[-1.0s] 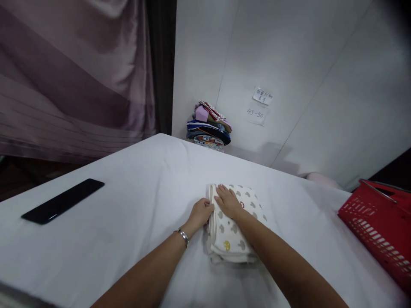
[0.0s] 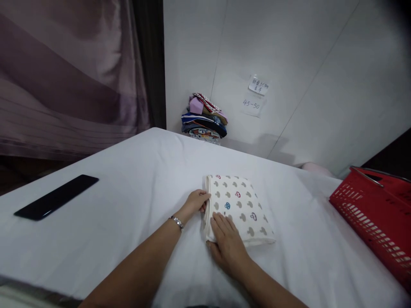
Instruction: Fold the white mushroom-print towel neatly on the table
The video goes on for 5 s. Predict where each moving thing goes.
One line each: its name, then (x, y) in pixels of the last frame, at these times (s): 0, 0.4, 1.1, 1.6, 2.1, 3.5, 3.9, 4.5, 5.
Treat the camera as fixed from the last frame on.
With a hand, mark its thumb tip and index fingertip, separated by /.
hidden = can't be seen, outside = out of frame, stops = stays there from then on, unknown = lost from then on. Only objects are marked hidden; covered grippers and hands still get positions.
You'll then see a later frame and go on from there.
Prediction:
left hand: (211, 195)/(209, 197) (212, 194)/(209, 197) (214, 199)/(211, 196) (214, 199)/(211, 195) (207, 191)/(206, 191) (209, 178)/(210, 178) stops
right hand: (214, 242)/(209, 219) (214, 244)/(208, 219) (215, 246)/(206, 222) (220, 198)/(216, 193) (215, 185)/(211, 181) stops

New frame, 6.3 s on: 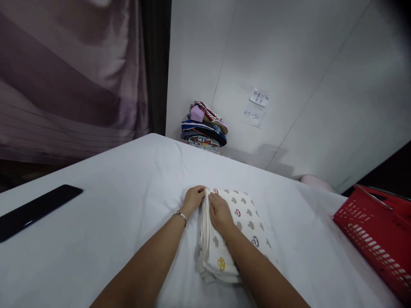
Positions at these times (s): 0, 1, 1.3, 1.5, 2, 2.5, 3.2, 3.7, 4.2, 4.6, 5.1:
white mushroom-print towel: (234, 232) (234, 230) (234, 230) (235, 230) (236, 231) (234, 230) (243, 238) (247, 243) stops
left hand: (205, 192)/(209, 189) (205, 191)/(207, 189) (202, 192)/(206, 187) (208, 193)/(211, 188) (219, 201)/(219, 193) (217, 200)/(213, 189) (218, 223)/(209, 209) (217, 208)/(213, 212) (222, 209)/(213, 212) (222, 209)/(213, 215) (221, 209)/(214, 215)
right hand: (212, 205)/(206, 195) (192, 246)/(191, 229) (193, 246)/(190, 231) (192, 246)/(189, 232) outside/(183, 271) (256, 236)/(254, 221) (266, 229)/(268, 217) (260, 235)/(257, 221) (244, 247)/(237, 235) (243, 247)/(237, 235) (230, 241)/(228, 242)

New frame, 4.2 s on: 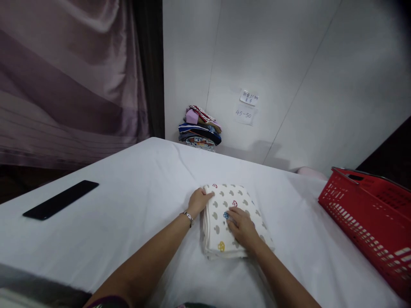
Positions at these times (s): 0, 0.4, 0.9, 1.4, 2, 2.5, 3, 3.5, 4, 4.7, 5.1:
right hand: (230, 221)/(225, 213) (230, 221)/(225, 213) (218, 215)/(217, 217) (213, 214)/(212, 217) (212, 215)/(209, 219) (206, 223)/(207, 222) (206, 227)/(206, 224) stops

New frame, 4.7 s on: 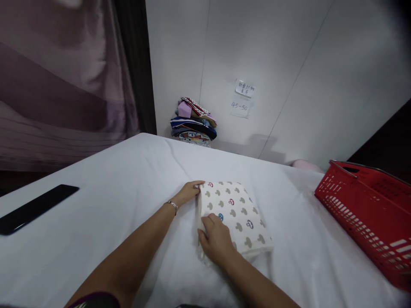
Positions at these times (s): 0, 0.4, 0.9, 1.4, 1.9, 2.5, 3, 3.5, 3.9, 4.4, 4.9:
left hand: (199, 191)/(205, 183) (202, 189)/(207, 184) (200, 187)/(205, 184) (200, 188)/(205, 184) (215, 198)/(218, 190) (214, 196)/(216, 189) (210, 203)/(201, 193) (215, 206)/(207, 195) (212, 201)/(205, 196) (214, 192)/(208, 196) (213, 192)/(209, 200)
right hand: (202, 231)/(200, 226) (202, 231)/(200, 226) (203, 231)/(200, 226) (202, 232)/(200, 226) (198, 243)/(198, 231) (192, 295)/(191, 264) (256, 214)/(260, 206) (258, 219)/(259, 211) (239, 215)/(238, 202) (223, 204)/(222, 193) (223, 205)/(222, 195)

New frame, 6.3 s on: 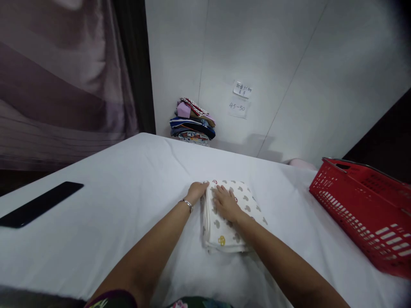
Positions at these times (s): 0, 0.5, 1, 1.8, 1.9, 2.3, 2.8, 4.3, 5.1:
left hand: (209, 183)/(205, 192) (212, 200)/(206, 205) (208, 199)/(208, 206) (206, 204)/(207, 210) (205, 204)/(207, 211) (205, 204)/(208, 210) (207, 209)/(207, 210) (207, 207)/(205, 204) (206, 202)/(206, 205)
right hand: (215, 200)/(213, 190) (216, 221)/(213, 208) (217, 214)/(213, 213) (210, 210)/(211, 215) (208, 212)/(210, 215) (213, 211)/(211, 215) stops

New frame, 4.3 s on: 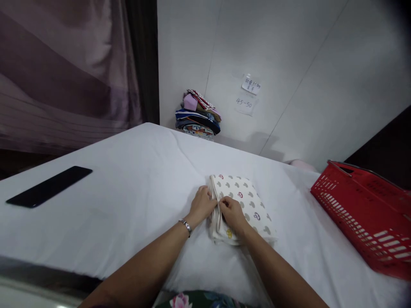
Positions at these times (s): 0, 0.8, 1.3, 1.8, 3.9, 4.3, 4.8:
white mushroom-print towel: (241, 208) (240, 208) (240, 208) (240, 207) (237, 209) (247, 146) (231, 190)
left hand: (213, 200)/(212, 197) (212, 195)/(212, 198) (212, 192)/(213, 194) (212, 188)/(213, 191) (214, 178)/(216, 176) (227, 134)/(235, 125) (211, 209)/(219, 211)
right hand: (222, 203)/(219, 206) (220, 204)/(217, 207) (215, 208)/(216, 208) (215, 208)/(215, 203) (248, 177)/(248, 170) (274, 146)/(283, 124) (258, 220)/(250, 209)

